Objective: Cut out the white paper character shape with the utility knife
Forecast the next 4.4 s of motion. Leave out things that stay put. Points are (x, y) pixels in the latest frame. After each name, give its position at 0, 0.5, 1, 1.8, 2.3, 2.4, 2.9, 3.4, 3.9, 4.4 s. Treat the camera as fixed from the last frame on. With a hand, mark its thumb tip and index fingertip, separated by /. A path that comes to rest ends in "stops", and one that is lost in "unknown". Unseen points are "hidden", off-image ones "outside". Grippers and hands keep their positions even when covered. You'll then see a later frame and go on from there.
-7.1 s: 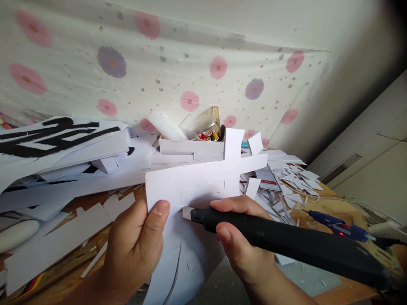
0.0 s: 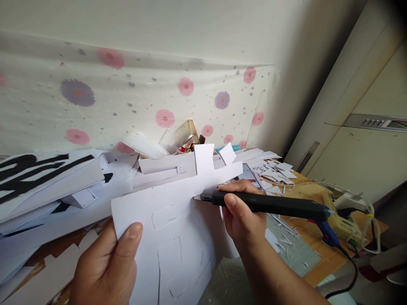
white paper character cutout: hidden (178, 233) (169, 229) (167, 217) (180, 223) (181, 224) (181, 224) (177, 226) (176, 226) (173, 225)
black utility knife: (264, 203) (271, 216) (252, 204) (274, 196) (250, 232) (247, 230) (244, 226) (239, 235) stops
right hand: (226, 196)/(222, 192) (238, 209)/(229, 196) (203, 206)/(209, 188) (249, 190)/(250, 192) (210, 200)/(210, 195) (208, 200)/(209, 194) (207, 199)/(208, 193) (203, 203)/(205, 197) (205, 202)/(207, 201) (204, 204)/(204, 203)

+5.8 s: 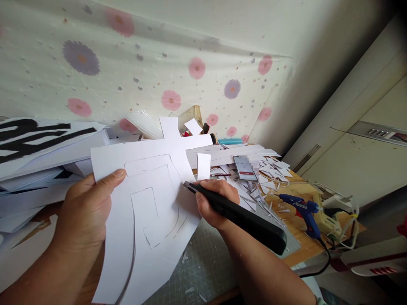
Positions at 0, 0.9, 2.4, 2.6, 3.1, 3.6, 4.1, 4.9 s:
white paper character cutout: hidden (144, 178) (172, 198) stops
black utility knife: (235, 213) (244, 196) (241, 216) (242, 218) (233, 213) (236, 211) (236, 213) (241, 235)
right hand: (198, 192)/(200, 191) (210, 192)/(213, 186) (208, 184)/(211, 177) (208, 184)/(211, 177) (202, 184)/(203, 177) (204, 185)/(201, 181) (204, 193)/(201, 189) (208, 214)/(208, 208)

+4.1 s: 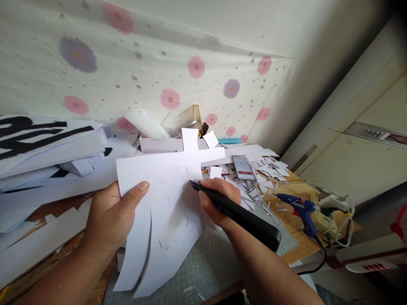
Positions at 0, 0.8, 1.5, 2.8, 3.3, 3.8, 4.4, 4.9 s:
white paper character cutout: (171, 197) (171, 197) (171, 196) (159, 167) (149, 170) stops
black utility knife: (235, 213) (240, 234) (242, 248) hidden (263, 209) (263, 212) stops
left hand: (148, 182)/(144, 174) (148, 181)/(145, 172) (148, 180)/(142, 173) (123, 171)/(122, 156) (168, 209)/(152, 173) unknown
right hand: (203, 192)/(200, 188) (207, 213)/(206, 208) (208, 226)/(208, 219) unknown

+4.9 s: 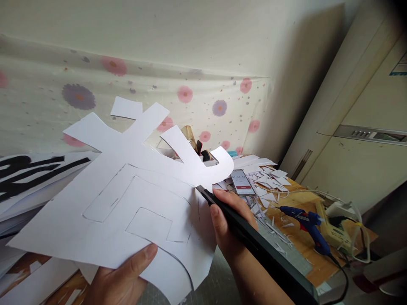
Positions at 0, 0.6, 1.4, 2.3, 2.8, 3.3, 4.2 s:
white paper character cutout: (143, 200) (141, 200) (139, 199) (138, 199) (140, 232) (164, 280) (164, 280)
black utility knife: (254, 242) (251, 241) (258, 241) (263, 244) (258, 247) (232, 252) (250, 294)
left hand: (157, 243)/(143, 205) (159, 246)/(146, 201) (149, 234)/(145, 206) (160, 239)/(142, 207) (155, 264)/(168, 230) unknown
right hand: (214, 206)/(214, 196) (211, 205)/(209, 197) (213, 209)/(211, 203) (212, 216)/(210, 213) (210, 232)/(208, 226) (209, 260)/(208, 254) (219, 281)/(210, 268)

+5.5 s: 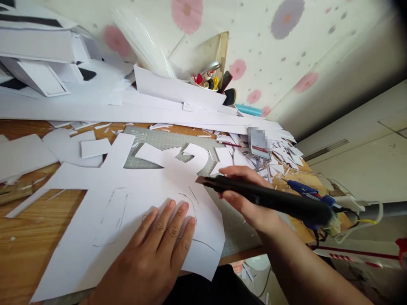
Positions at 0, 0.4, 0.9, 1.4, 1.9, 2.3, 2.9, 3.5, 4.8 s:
black utility knife: hidden (226, 174) (228, 174) (230, 177) (230, 177) (230, 178) (231, 178) (230, 177) (229, 185)
left hand: (183, 255)/(194, 220) (179, 249)/(194, 219) (147, 235)/(156, 226) (132, 218)/(130, 222) (137, 234)/(132, 230) (142, 250)/(130, 247) (139, 254)/(128, 250) (134, 259)/(125, 254) (187, 263)/(191, 216)

